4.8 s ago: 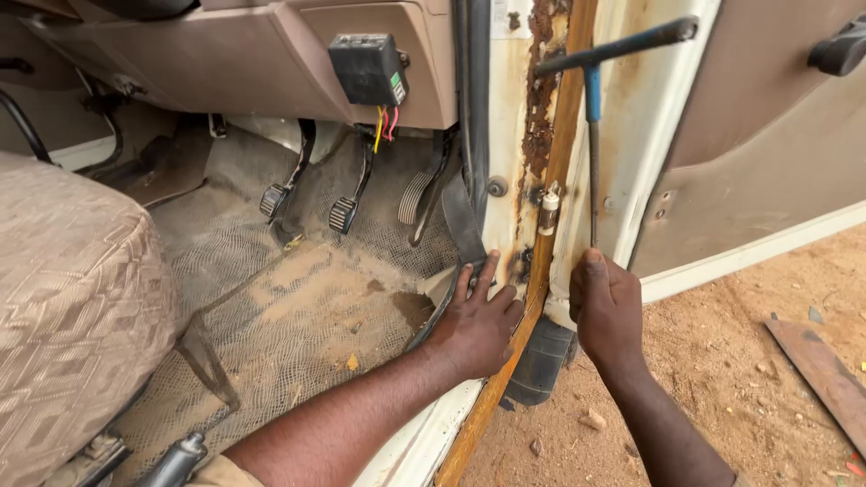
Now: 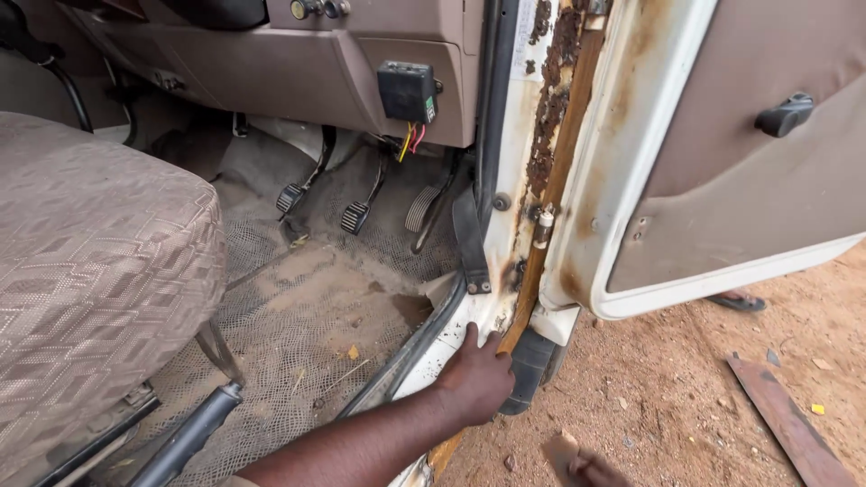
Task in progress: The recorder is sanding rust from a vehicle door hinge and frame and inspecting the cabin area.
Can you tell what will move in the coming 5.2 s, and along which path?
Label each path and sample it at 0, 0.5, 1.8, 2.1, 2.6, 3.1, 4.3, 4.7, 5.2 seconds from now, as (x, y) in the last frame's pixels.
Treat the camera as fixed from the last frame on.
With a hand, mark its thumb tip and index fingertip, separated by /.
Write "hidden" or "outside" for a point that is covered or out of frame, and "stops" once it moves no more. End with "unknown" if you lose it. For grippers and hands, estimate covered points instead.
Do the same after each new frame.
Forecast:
small rusty metal scraper plate: hidden (587, 59) (583, 33) (587, 50) (597, 58) (585, 55) (581, 65) (569, 89) (561, 104)
left hand: (483, 409)/(488, 380) (475, 396)/(475, 379) stops

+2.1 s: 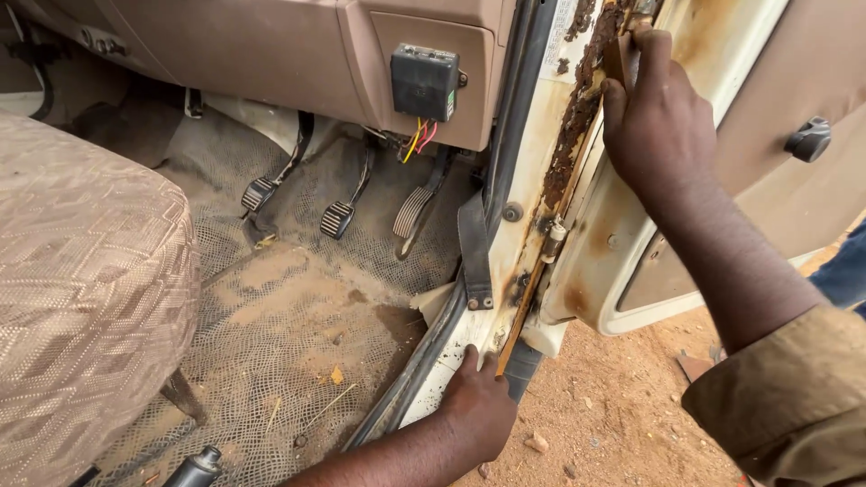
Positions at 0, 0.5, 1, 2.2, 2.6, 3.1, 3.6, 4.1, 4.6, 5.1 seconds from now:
small rusty metal scraper plate: (621, 61) (634, 70) (623, 66) (614, 77) (601, 102) (587, 117) (587, 118) (582, 135) (607, 95) (569, 183)
right hand: (609, 84)/(641, 43) (620, 85)/(658, 43) (612, 86)/(650, 45) (608, 103)/(634, 67) (598, 113)/(619, 84) (582, 128)/(602, 94) (581, 132)/(604, 102) (575, 138)/(597, 110) (591, 119)/(614, 88) (561, 189)/(583, 166)

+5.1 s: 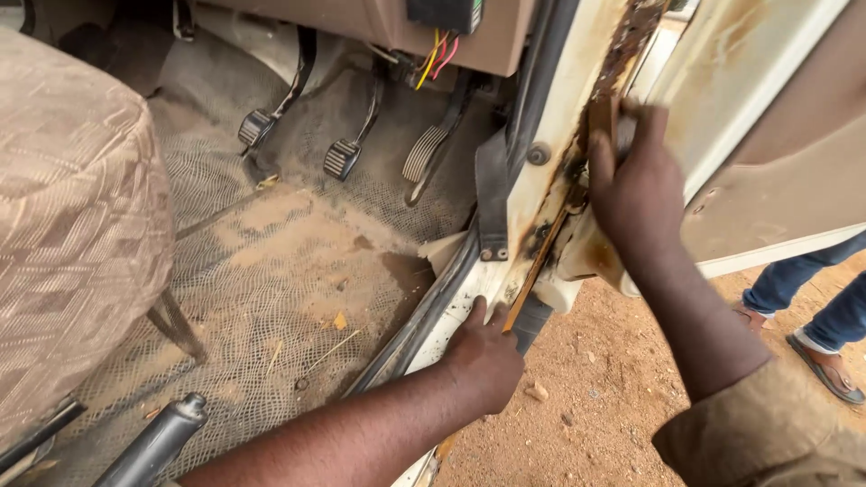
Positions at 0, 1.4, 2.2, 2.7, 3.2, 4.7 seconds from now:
small rusty metal scraper plate: (610, 124) (654, 135) (661, 118) (601, 135) (606, 130) (576, 179)
left hand: (485, 403)/(482, 374) (480, 403)/(487, 370) (483, 406)/(498, 361) (487, 409)/(502, 364) (486, 403)/(500, 358) (487, 411)/(496, 364)
right hand: (600, 131)/(630, 104) (617, 144)/(647, 120) (634, 137)/(680, 102) (590, 146)/(658, 99) (584, 151)/(621, 105) (568, 196)/(581, 172)

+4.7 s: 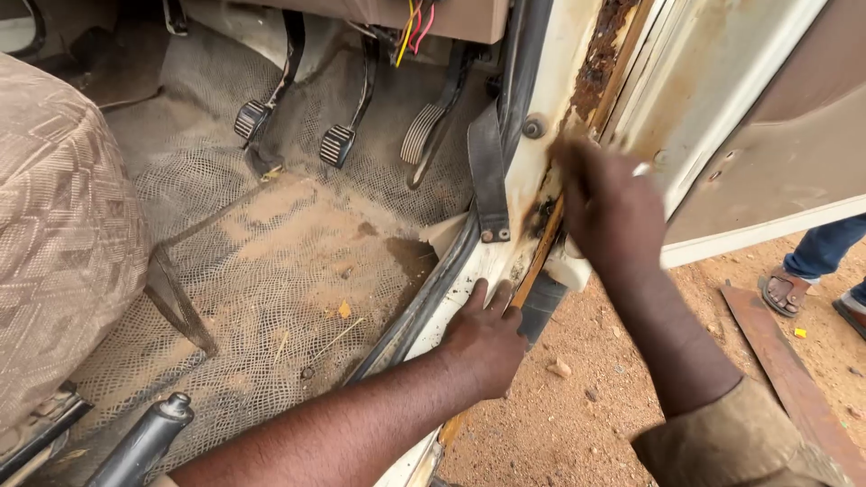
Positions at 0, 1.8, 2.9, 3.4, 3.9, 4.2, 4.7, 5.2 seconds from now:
small rusty metal scraper plate: (571, 146) hidden hidden hidden (592, 399) (636, 148) outside outside
black door check strap: (487, 176) (501, 205) (519, 203) (492, 213) (487, 218) (473, 215) (465, 209) (461, 208)
left hand: (495, 391)/(503, 344) (522, 141)/(515, 133) (542, 154)/(526, 127) (533, 154)/(527, 125) (528, 165)/(524, 124) (520, 160)/(516, 115) (523, 155)/(518, 107) (513, 144)/(516, 103)

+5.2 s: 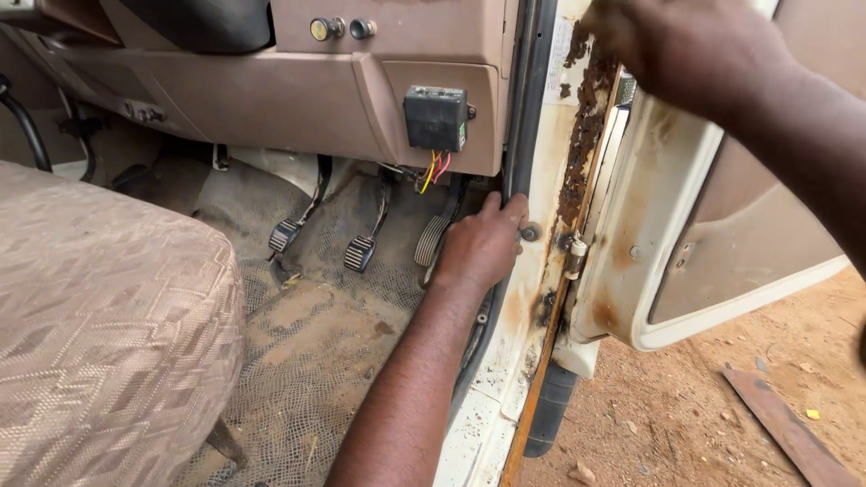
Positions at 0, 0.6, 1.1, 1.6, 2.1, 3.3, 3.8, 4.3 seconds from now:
small rusty metal scraper plate: (595, 24) (603, 17) (590, 38) (583, 83) (591, 57) (612, 17) (572, 10) hidden
left hand: (518, 246)/(517, 216) (499, 236)/(511, 218) (505, 233)/(515, 211) (508, 231)/(517, 206) (505, 229)/(515, 203) stops
right hand: (591, 48)/(588, 19) (603, 43)/(599, 25) (596, 66)/(594, 20) (573, 90)/(584, 54) (580, 90)/(588, 54) (613, 29)/(616, 2) (582, 25)/(588, 3) (597, 29)/outside

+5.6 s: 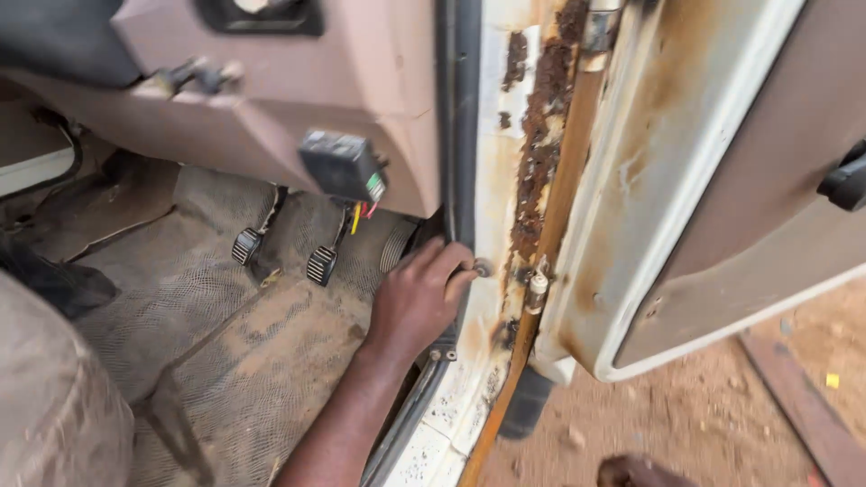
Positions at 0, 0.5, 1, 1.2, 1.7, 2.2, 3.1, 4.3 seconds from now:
small rusty metal scraper plate: hidden hidden hidden (757, 318) outside (518, 9) outside (471, 35)
black door check strap: (448, 335) (441, 300) (433, 266) stops
left hand: (475, 279)/(464, 269) (477, 223)/(476, 206) (68, 255)/(74, 264) (90, 273)/(74, 294) (96, 245)/(86, 258) (116, 276)/(95, 291) (121, 286)/(94, 301) (107, 261)/(82, 276)

